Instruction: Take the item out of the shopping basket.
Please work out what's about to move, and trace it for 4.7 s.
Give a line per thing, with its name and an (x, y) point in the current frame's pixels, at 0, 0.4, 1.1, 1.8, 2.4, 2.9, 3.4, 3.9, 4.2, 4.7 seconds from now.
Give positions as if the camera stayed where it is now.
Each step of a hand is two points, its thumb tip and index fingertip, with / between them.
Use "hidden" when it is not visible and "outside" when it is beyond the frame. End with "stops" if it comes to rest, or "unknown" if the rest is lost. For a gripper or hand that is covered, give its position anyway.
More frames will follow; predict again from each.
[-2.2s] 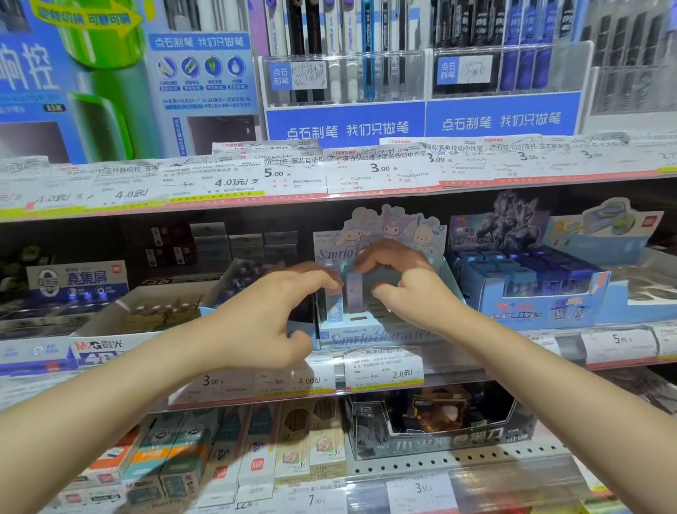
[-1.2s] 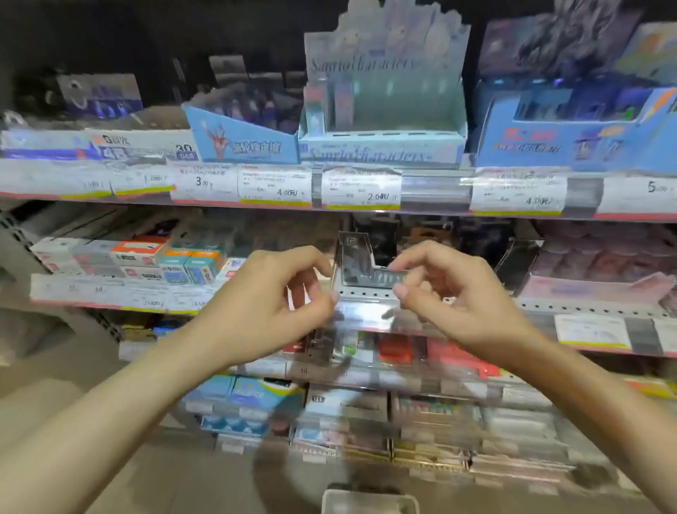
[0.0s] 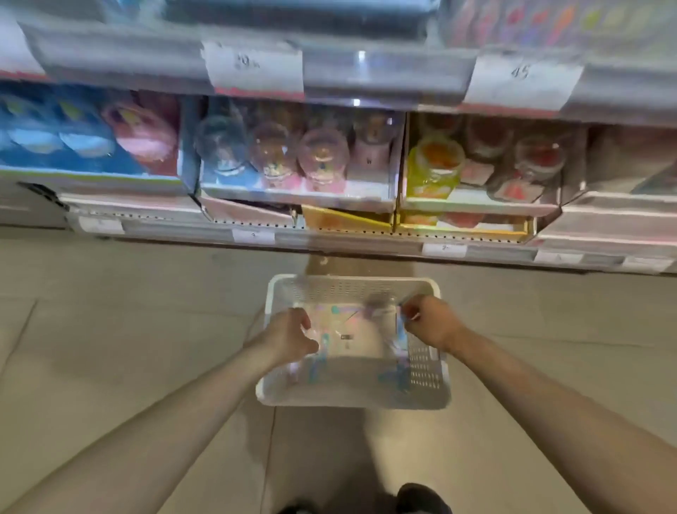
bunch of pastel stick erasers: hidden hidden (346, 339) (349, 332) (353, 324) (357, 328) (383, 362) (377, 367) (374, 371) (346, 352)
left hand: (311, 344)/(310, 330) (330, 356)/(319, 352) (343, 354)/(332, 342) (331, 332)/(335, 319) (341, 323)/(338, 315) (347, 332)/(338, 325) (367, 359)/(370, 351) (386, 366)/(385, 353) (361, 372)/(359, 362) (336, 357)/(331, 353)
right hand: (410, 323)/(400, 317) (381, 322)/(379, 303) (370, 335)/(372, 321) (375, 329)/(369, 312) (372, 319)/(372, 312) (391, 320)/(390, 305) (393, 322)/(393, 312) (382, 318)/(388, 316) (391, 321)/(392, 313) (387, 351)/(391, 347)

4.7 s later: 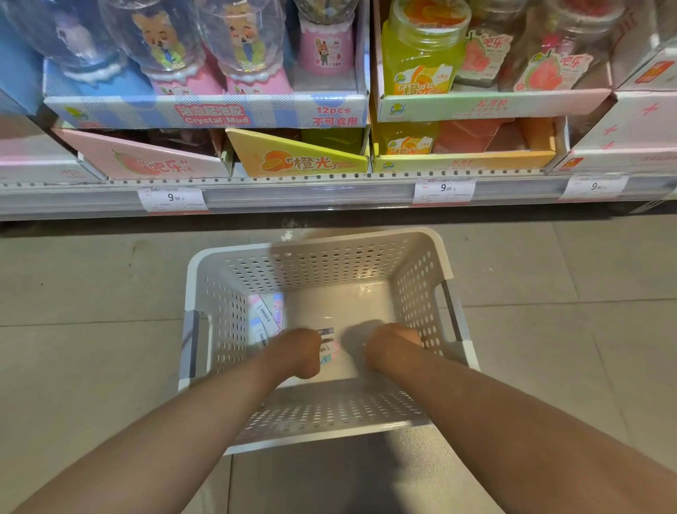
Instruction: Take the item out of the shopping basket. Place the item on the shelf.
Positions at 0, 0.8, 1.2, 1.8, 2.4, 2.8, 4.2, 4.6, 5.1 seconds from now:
bunch of pastel stick erasers: (326, 351) (313, 302) (249, 190) hidden hidden hidden hidden hidden hidden
left hand: (312, 360)/(306, 354) (323, 316)/(301, 323) (266, 218)/(258, 237) unknown
right hand: (381, 342)/(385, 337) (354, 323)/(357, 334) (369, 242)/(386, 275) unknown

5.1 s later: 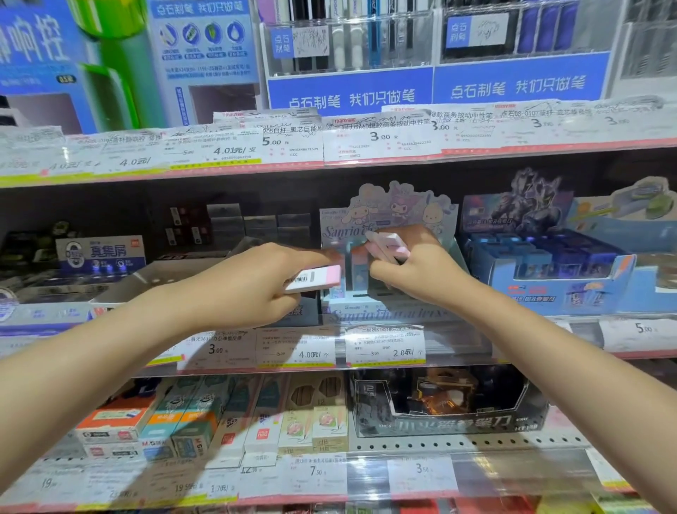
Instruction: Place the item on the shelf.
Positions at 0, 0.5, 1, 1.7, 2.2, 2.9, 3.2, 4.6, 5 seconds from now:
bunch of pastel stick erasers: (314, 279) (323, 274) (357, 280) (329, 279) (311, 275) (311, 273) (311, 265) (334, 248) (338, 290)
pink and blue stick eraser: hidden hidden (381, 284) (368, 273) (362, 266) stops
pink stick eraser with white back: (381, 249) (398, 253) (391, 270) (405, 254) (387, 242) (386, 258) (402, 261) (401, 249) (386, 242)
purple and blue stick eraser: (395, 246) (425, 219) (416, 249) (429, 226) (394, 227) (401, 259) (423, 236) (425, 236) (403, 218)
left hand: (297, 291)/(340, 272) (306, 285)/(337, 256) (407, 321)/(360, 319) (361, 298)/(370, 305) (312, 291)/(338, 273) (309, 291)/(340, 270) (323, 281)/(337, 274) (351, 255)/(351, 269) (321, 295)/(374, 249)
right hand: (373, 261)/(377, 278) (374, 228)/(375, 258) (361, 244)/(365, 278) (375, 244)/(376, 258) (362, 232)/(383, 261) (378, 269)/(403, 282) (373, 247)/(388, 274) (399, 239)/(380, 211) (383, 227)/(380, 216)

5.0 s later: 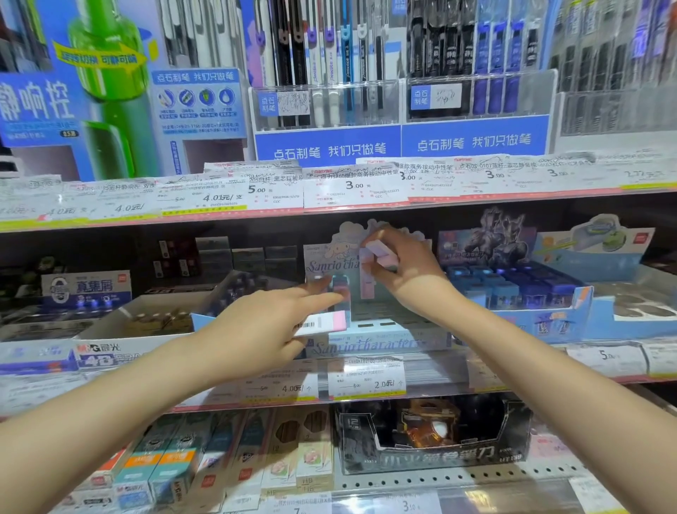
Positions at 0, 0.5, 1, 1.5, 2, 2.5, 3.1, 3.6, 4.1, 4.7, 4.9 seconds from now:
bunch of pastel stick erasers: (320, 323) (307, 310) (306, 307) (307, 304) (317, 285) (288, 263) (308, 292) (308, 320) (306, 309) (308, 308) (323, 315)
pink stick eraser with white back: (367, 276) (360, 285) (361, 288) (359, 291) hidden hidden hidden hidden hidden hidden hidden
purple and blue stick eraser: (382, 253) (376, 267) (378, 265) (378, 264) (370, 307) (351, 296) (360, 283) (362, 274) (362, 288) (360, 295) hidden
pink and blue stick eraser: hidden hidden hidden hidden (409, 358) (402, 303) (414, 274) (393, 259) (390, 273) (397, 267) (400, 295)
left hand: (304, 329)/(354, 283) (313, 321)/(315, 332) (311, 320)/(323, 327) (313, 319)/(311, 328) (349, 300)/(345, 305) (317, 274)/(316, 289) (332, 302)/(337, 304) (298, 326)/(336, 290) (304, 315)/(306, 329) (307, 315)/(331, 301) (333, 324)/(330, 334)
right hand: (363, 262)/(361, 251) (363, 272)/(359, 275) (375, 269)/(386, 279) (371, 271)/(373, 285) (380, 339)/(350, 327) (349, 323)/(341, 311) (365, 272)/(370, 237) (361, 265)/(362, 247) (359, 280)/(354, 266) (380, 285)/(360, 265) (380, 280)/(388, 278)

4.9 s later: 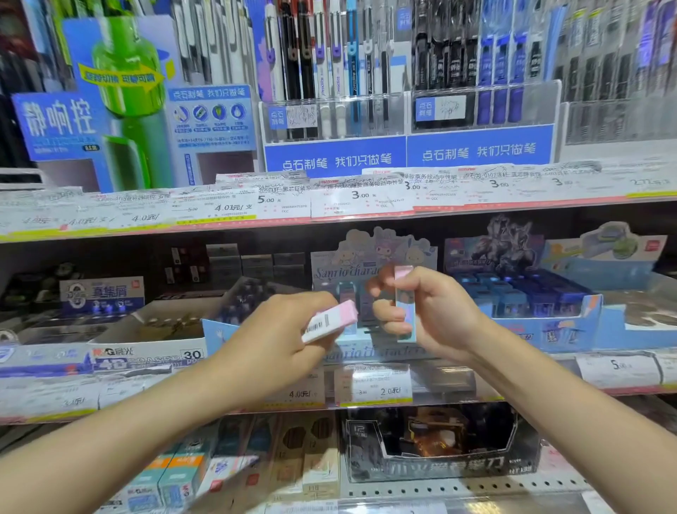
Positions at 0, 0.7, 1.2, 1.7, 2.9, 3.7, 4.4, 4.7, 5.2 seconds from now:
bunch of pastel stick erasers: (329, 321) (341, 306) (332, 300) (325, 314) (322, 310) (337, 329) (328, 354) (338, 345) (328, 334)
pink and blue stick eraser: (405, 302) (370, 312) (384, 277) (372, 293) (368, 306) (368, 306) (369, 307) (369, 307) hidden
pink and blue stick eraser: hidden hidden hidden hidden hidden (349, 323) (393, 299) (392, 294) (372, 299)
left hand: (339, 331)/(336, 341) (367, 316)/(370, 320) (333, 312)/(338, 321) (331, 326)/(347, 328) (329, 327)/(322, 334) (362, 347)/(352, 362) (357, 368)/(326, 385) (323, 346)/(363, 299) (320, 333)/(354, 285)
right hand: (386, 287)/(393, 286) (363, 304)/(365, 269) (379, 274)/(383, 247) (368, 291)/(372, 269) (375, 306)/(364, 298) (343, 329)/(339, 312) (392, 279)/(382, 261) (383, 280)/(395, 266) (368, 286)/(372, 275)

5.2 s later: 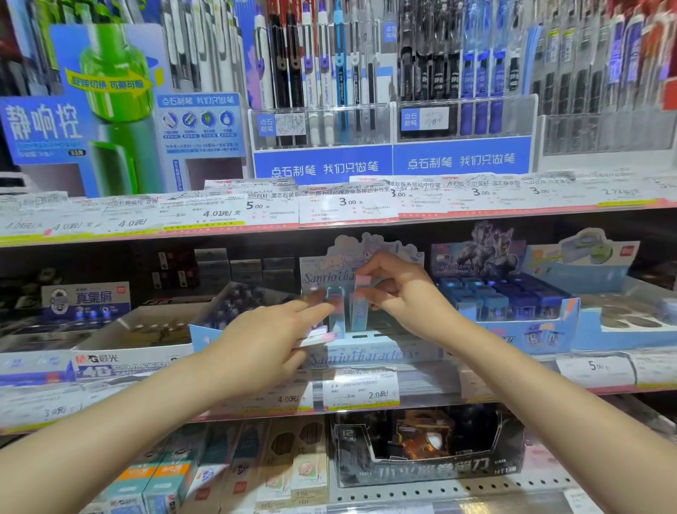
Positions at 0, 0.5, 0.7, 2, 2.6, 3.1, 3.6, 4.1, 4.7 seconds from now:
bunch of pastel stick erasers: (316, 338) (315, 335) (315, 332) (304, 304) (300, 323) (299, 322) (313, 317) (277, 302) (300, 306)
pink and blue stick eraser: hidden hidden hidden (356, 303) (360, 309) (359, 316) (359, 318) (359, 321) hidden
lilac and blue stick eraser: hidden hidden hidden hidden hidden hidden (331, 317) (347, 311) (358, 348)
left hand: (309, 337)/(342, 289) (309, 336)/(345, 290) (304, 335)/(339, 291) (337, 304)/(344, 321) (297, 325)/(331, 295) (297, 324)/(332, 296) (342, 331)/(353, 347) (323, 296)/(321, 320) (338, 313)/(345, 321)
right hand: (356, 291)/(360, 279) (368, 280)/(350, 299) (371, 278)/(350, 289) (354, 298)/(351, 266) (356, 306)/(352, 282) (372, 298)/(348, 301) (329, 310)/(324, 299) (365, 314)/(373, 307) (354, 345)/(332, 306)

